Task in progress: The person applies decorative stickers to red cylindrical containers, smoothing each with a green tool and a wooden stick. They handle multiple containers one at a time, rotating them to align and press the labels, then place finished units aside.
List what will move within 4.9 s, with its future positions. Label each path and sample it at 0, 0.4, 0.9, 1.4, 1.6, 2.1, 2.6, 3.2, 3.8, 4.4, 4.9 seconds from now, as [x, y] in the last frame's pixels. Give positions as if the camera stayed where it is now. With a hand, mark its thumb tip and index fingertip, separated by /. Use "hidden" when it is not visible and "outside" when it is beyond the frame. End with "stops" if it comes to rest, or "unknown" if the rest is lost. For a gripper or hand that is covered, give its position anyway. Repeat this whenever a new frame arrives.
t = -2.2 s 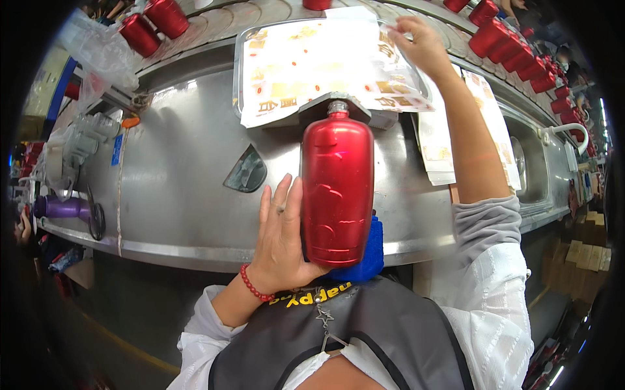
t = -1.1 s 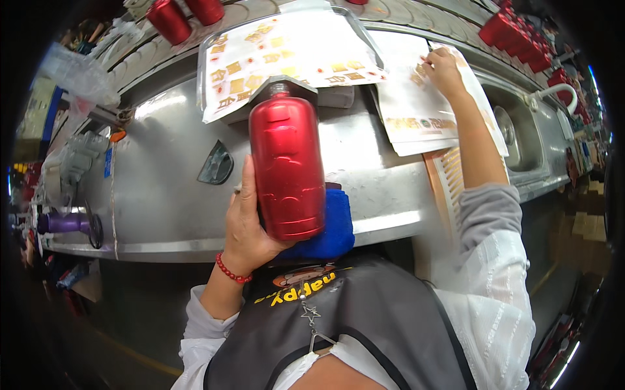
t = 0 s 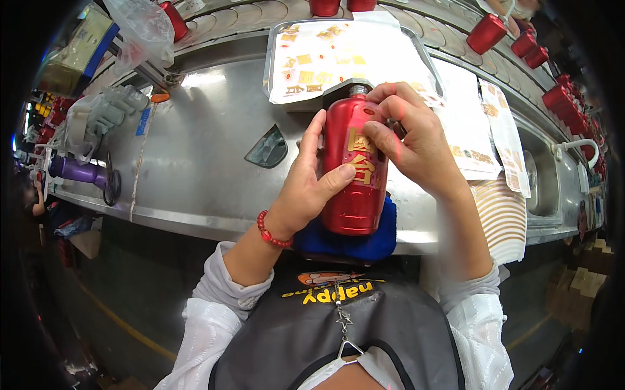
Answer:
green scraper: [398, 128] [396, 127] [395, 125] [413, 117] [398, 154] [397, 165] stops
left hand: [351, 165]/[326, 114] [348, 159]/[326, 113] [354, 164]/[327, 110] [355, 164]/[327, 115] [346, 159]/[326, 116] [347, 113]/[343, 102] [350, 115]/[359, 88] [347, 112]/[346, 103] [352, 109]/[349, 104] [352, 113]/[348, 101] [352, 106]/[348, 99]
right hand: [368, 127]/[379, 123] [365, 127]/[380, 123] [363, 126]/[378, 122] [394, 112]/[396, 88] [375, 163]/[393, 122] [368, 173]/[391, 123] [365, 176]/[392, 122] unknown

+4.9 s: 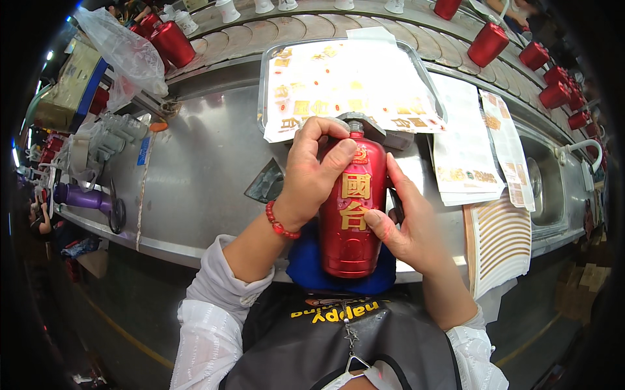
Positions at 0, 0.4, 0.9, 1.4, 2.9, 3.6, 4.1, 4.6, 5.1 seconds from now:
red bottle: [352, 203] [350, 203] [354, 205] [353, 205] [352, 201] [356, 194] [339, 192] [335, 199] [335, 200]
gold Chinese character sticker: [355, 195] [356, 198] [360, 201] [355, 195] [356, 185] [364, 158] [335, 173] [320, 186] [321, 187]
green scraper: [395, 205] [409, 150] [376, 113] [384, 138] [393, 211] [365, 209] [381, 269] [470, 204] [501, 175]
left hand: [348, 144]/[344, 134] [348, 220]/[356, 181] [358, 215]/[371, 176] [320, 158]/[324, 127] [336, 247]/[349, 188] [355, 264]/[323, 197] [342, 263]/[307, 195] [340, 271]/[302, 200] [339, 270]/[302, 200]
right hand: [363, 217]/[390, 157] [394, 158]/[395, 122] [361, 102]/[354, 91] [377, 142]/[380, 128] [393, 192]/[391, 188] [362, 223]/[360, 209] [380, 276]/[376, 263] [485, 164]/[485, 159] [484, 158]/[494, 162]

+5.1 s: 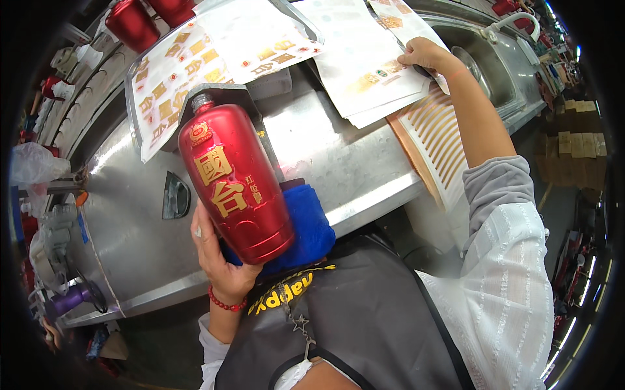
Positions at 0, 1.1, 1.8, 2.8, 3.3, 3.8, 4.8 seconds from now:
gold Chinese character sticker: [219, 175] [219, 169] [219, 169] [219, 169] [219, 169] [221, 168] [227, 159]
green scraper: [424, 70] hidden [350, 170] [353, 167] [351, 167] [325, 198] [322, 205]
gold dragon band sticker: [381, 74] [256, 230] [266, 202] stops
left hand: [271, 251]/[201, 201] [230, 258]/[225, 257] [230, 225]/[227, 228] [228, 224]/[228, 228] [228, 224]/[228, 228] [244, 231]/[202, 187] [249, 235]/[203, 176]
right hand: [396, 61]/[410, 61] [337, 207]/[355, 200] [316, 175]/[334, 173] [317, 172]/[335, 170] [317, 173]/[333, 171] [321, 214]/[281, 213] [322, 215]/[280, 217]

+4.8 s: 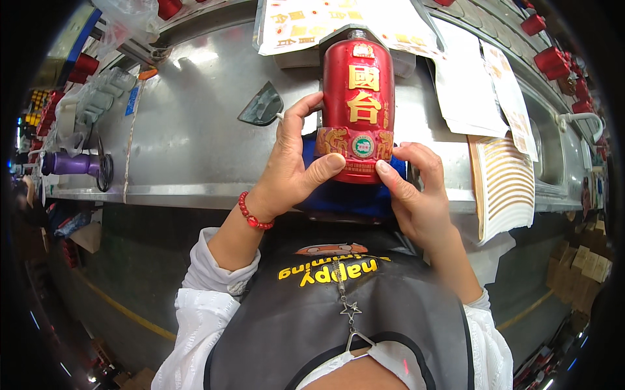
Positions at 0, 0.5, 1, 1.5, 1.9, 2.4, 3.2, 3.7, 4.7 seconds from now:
gold Chinese character sticker: [363, 88] [364, 87] [386, 86] [384, 89] [384, 90] [386, 91] [338, 86] [330, 88] [332, 87]
green scraper: [412, 174] [418, 162] [408, 179] [399, 175] [400, 175] [403, 175] [414, 153] [405, 156] [416, 152]
gold dragon band sticker: [361, 147] [358, 146] [364, 144] [363, 145] [368, 146] [359, 145] [347, 143] [355, 144] [362, 145]
left hand: [346, 162]/[318, 96] [345, 181]/[315, 97] [354, 186]/[338, 99] [346, 134]/[321, 87] [357, 180]/[352, 132] [343, 184]/[326, 132] [357, 185]/[314, 111] [355, 181]/[345, 119] [356, 180]/[360, 127]
right hand: [400, 187]/[378, 162] [402, 165]/[408, 156] [395, 183]/[399, 170] [397, 159]/[400, 154] [396, 159]/[401, 154] [406, 161]/[406, 150] [403, 174]/[389, 142] [395, 174]/[382, 140] [404, 170]/[388, 137]

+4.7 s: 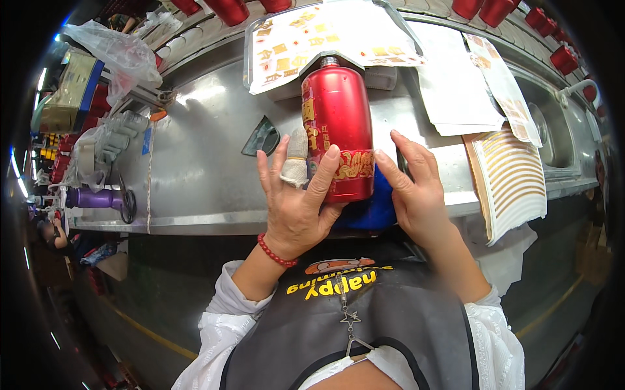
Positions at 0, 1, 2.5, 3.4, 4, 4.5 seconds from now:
gold Chinese character sticker: [310, 117] hidden hidden [333, 111] [350, 109] [345, 110]
green scraper: [402, 163] [392, 168] [398, 169] [380, 158] [341, 213] [393, 176]
left hand: [349, 198]/[342, 149] [338, 196]/[335, 155] [344, 202]/[335, 155] [351, 197]/[305, 129] [354, 199]/[301, 125] [354, 161]/[301, 115]
right hand: [396, 182]/[370, 154] [393, 150]/[393, 143] [396, 154]/[395, 143] [370, 191]/[361, 172] [363, 206]/[355, 186] [394, 158]/[393, 153]

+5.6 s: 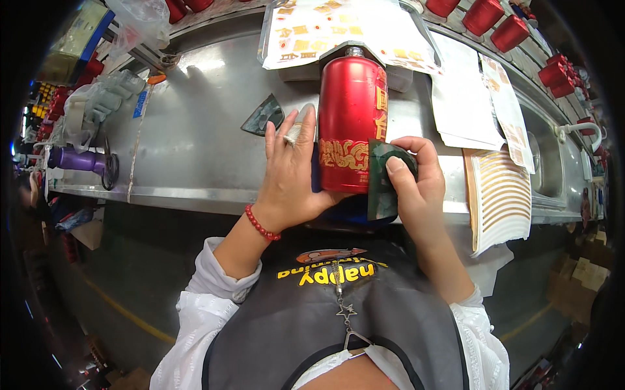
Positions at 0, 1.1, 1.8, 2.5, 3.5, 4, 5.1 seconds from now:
red bottle: [353, 123] [353, 118] [344, 120] [332, 114] [355, 121] stops
gold Chinese character sticker: [380, 105] hidden [348, 97] [333, 86] [377, 102] [380, 104] [383, 108]
green scraper: [388, 177] [352, 155] hidden hidden [462, 192] [442, 181] hidden
gold dragon band sticker: [348, 155] hidden [341, 143] [323, 133] [362, 151] [367, 157] [368, 159]
thin gold strip sticker: hidden hidden hidden [490, 222] [414, 222] [392, 201] [374, 204]
left hand: [350, 189]/[317, 112] [359, 185]/[321, 109] [338, 184]/[307, 117] [322, 173]/[304, 123] [355, 196]/[317, 121] [357, 204]/[358, 172] [371, 222]/[360, 183]
right hand: [391, 159]/[392, 145] [353, 137]/[360, 127] [498, 209]/[494, 192] [499, 227]/[499, 215] [433, 216]/[438, 215] [416, 203]/[420, 204] [385, 210]/[394, 207]

